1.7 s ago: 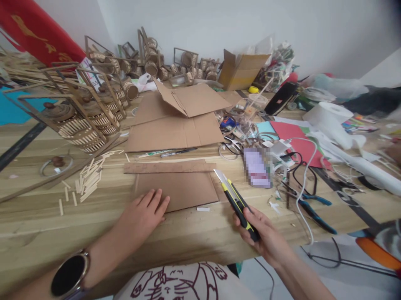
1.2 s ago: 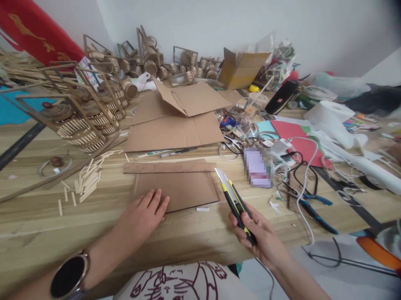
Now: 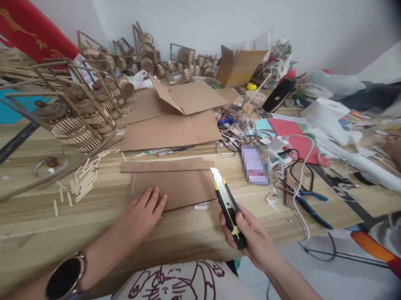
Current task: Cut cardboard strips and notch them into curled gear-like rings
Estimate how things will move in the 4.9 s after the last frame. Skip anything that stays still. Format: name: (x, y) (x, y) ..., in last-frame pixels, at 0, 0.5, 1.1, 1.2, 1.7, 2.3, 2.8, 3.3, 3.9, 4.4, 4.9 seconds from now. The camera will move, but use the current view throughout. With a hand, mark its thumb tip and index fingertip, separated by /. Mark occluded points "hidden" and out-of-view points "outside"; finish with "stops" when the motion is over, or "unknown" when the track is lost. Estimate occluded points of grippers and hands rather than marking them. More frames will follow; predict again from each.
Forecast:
yellow and black utility knife: (229, 209) (228, 210) (240, 205) (241, 206) (245, 194) (238, 192) (233, 190) (232, 189) (234, 194) stops
small rectangular cardboard sheet: (173, 187) (173, 187) (173, 187) (173, 187) (173, 187) (174, 186) (172, 182) (173, 182) (173, 182) (174, 182) (177, 180)
left hand: (155, 209)/(164, 198) (156, 209)/(165, 198) (156, 208)/(165, 197) (156, 209)/(165, 198) (166, 200)/(167, 193) (186, 219)/(195, 191) (185, 207)/(193, 183) (186, 211)/(193, 184) (187, 214)/(196, 191) (189, 208)/(197, 189) (190, 192)/(198, 182)
right hand: (233, 211)/(223, 218) (234, 219)/(224, 223) (243, 208)/(234, 212) (246, 208)/(235, 211) (245, 203)/(241, 188) (238, 195)/(226, 183) (234, 192)/(222, 182) (233, 193)/(222, 182) (235, 198)/(224, 186) (236, 199)/(225, 187) (236, 195)/(228, 184)

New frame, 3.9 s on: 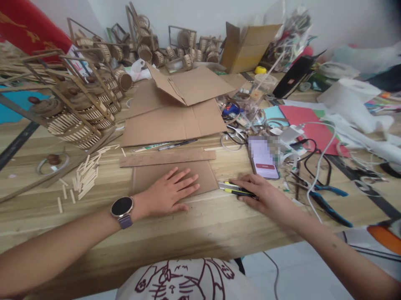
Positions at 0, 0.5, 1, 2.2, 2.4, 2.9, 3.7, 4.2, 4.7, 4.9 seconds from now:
yellow and black utility knife: (240, 190) (241, 192) (242, 189) (240, 196) (241, 199) (240, 193) (237, 192) (233, 194) (233, 197) (235, 197)
left hand: (190, 211)/(199, 187) (192, 204)/(200, 185) (192, 188)/(201, 177) (189, 185)/(200, 179) (189, 184)/(200, 178) (191, 180)/(201, 174) (191, 179)/(201, 173) (191, 180)/(200, 173) (191, 181)/(201, 174) (186, 182)/(195, 174)
right hand: (241, 194)/(230, 182) (242, 195)/(231, 182) (242, 191)/(234, 179) (239, 200)/(235, 186) (239, 202)/(235, 188) (238, 195)/(235, 183) (236, 195)/(231, 182) (233, 198)/(229, 184) stops

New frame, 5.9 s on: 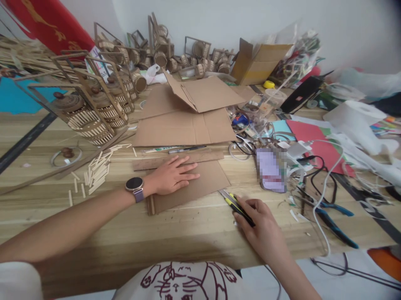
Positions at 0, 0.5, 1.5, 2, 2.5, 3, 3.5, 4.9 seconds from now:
yellow and black utility knife: (238, 208) (233, 210) (225, 215) (229, 202) (226, 204) (217, 214) (209, 219) (196, 216)
right hand: (237, 211)/(232, 196) (233, 213)/(229, 198) (226, 217)/(222, 201) (229, 204)/(225, 190) (227, 209)/(222, 194) (219, 216)/(212, 199) (212, 221)/(204, 203) (199, 219)/(189, 206)

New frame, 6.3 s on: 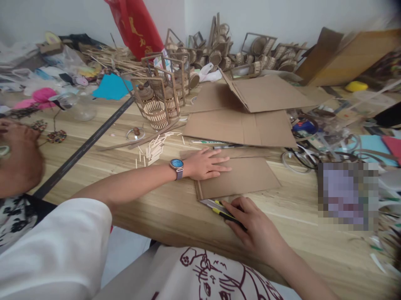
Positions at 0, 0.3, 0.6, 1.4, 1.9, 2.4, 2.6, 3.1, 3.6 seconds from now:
yellow and black utility knife: (226, 214) (225, 213) (246, 208) (251, 164) stops
small rectangular cardboard sheet: (236, 178) (235, 177) (235, 178) (233, 174) (227, 166) stops
short narrow corrugated cardboard strip: hidden hidden hidden hidden (234, 189) (230, 188) (228, 186) (232, 193) (216, 203)
left hand: (219, 175)/(230, 170) (219, 175)/(230, 170) (218, 175)/(230, 170) (216, 193)/(218, 185) (203, 186)/(203, 189) (170, 149)/(172, 150) (151, 138)/(154, 139) (151, 136)/(149, 139) (152, 131)/(157, 131)
right hand: (231, 218)/(219, 204) (233, 218)/(219, 204) (250, 211)/(236, 195) (261, 169)/(258, 159) (265, 182)/(262, 169) (272, 199)/(267, 189) (272, 200)/(262, 194) (276, 202)/(264, 196) (258, 204)/(249, 202)

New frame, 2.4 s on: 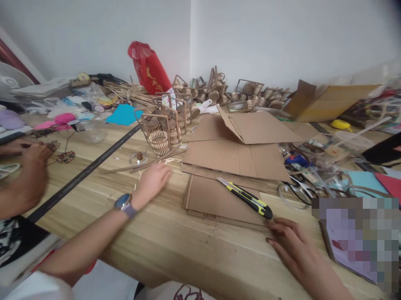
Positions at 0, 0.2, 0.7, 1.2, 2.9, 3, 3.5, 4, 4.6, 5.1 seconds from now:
short narrow corrugated cardboard strip: (227, 222) (225, 219) (228, 227) (211, 239) hidden (235, 171) (278, 171) (263, 169) (226, 174) (218, 176)
pair of long thin cardboard strips: (142, 166) (147, 163) (148, 165) (145, 167) (193, 214) (190, 217) (194, 214) (153, 179) (159, 177) (159, 177)
left hand: (169, 176)/(170, 177) (152, 164)/(155, 164) (152, 162)/(150, 164) (154, 158)/(158, 158) (221, 218)/(217, 220) (223, 219)/(218, 219) (202, 222)/(199, 220) (167, 187)/(163, 173) (237, 219)/(236, 222) (227, 212)/(225, 213)
right hand: (270, 239)/(265, 226) (271, 239)/(260, 231) (274, 242)/(262, 234) (256, 244)/(246, 240) unknown

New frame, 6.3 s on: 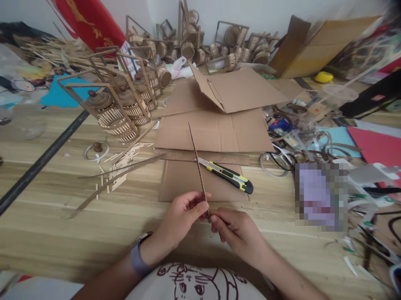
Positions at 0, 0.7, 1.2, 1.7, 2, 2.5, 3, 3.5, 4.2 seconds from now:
short narrow corrugated cardboard strip: (200, 172) (190, 169) (189, 163) (195, 165) (200, 168) (202, 174) (209, 174) (224, 178) (226, 179)
left hand: (210, 202)/(211, 197) (208, 198)/(206, 195) (209, 200)/(205, 197) (210, 202)/(207, 197) (209, 200)/(209, 196) (212, 207)/(213, 203) (210, 216)/(213, 220) (202, 217)/(205, 225) (205, 217)/(208, 222)
right hand: (210, 215)/(209, 233) (214, 217)/(210, 222) (215, 215)/(210, 222) (215, 216)/(210, 225) (214, 217)/(209, 225) (224, 210)/(222, 218) (221, 213)/(219, 220) (216, 214)/(213, 222) (218, 222)/(217, 219)

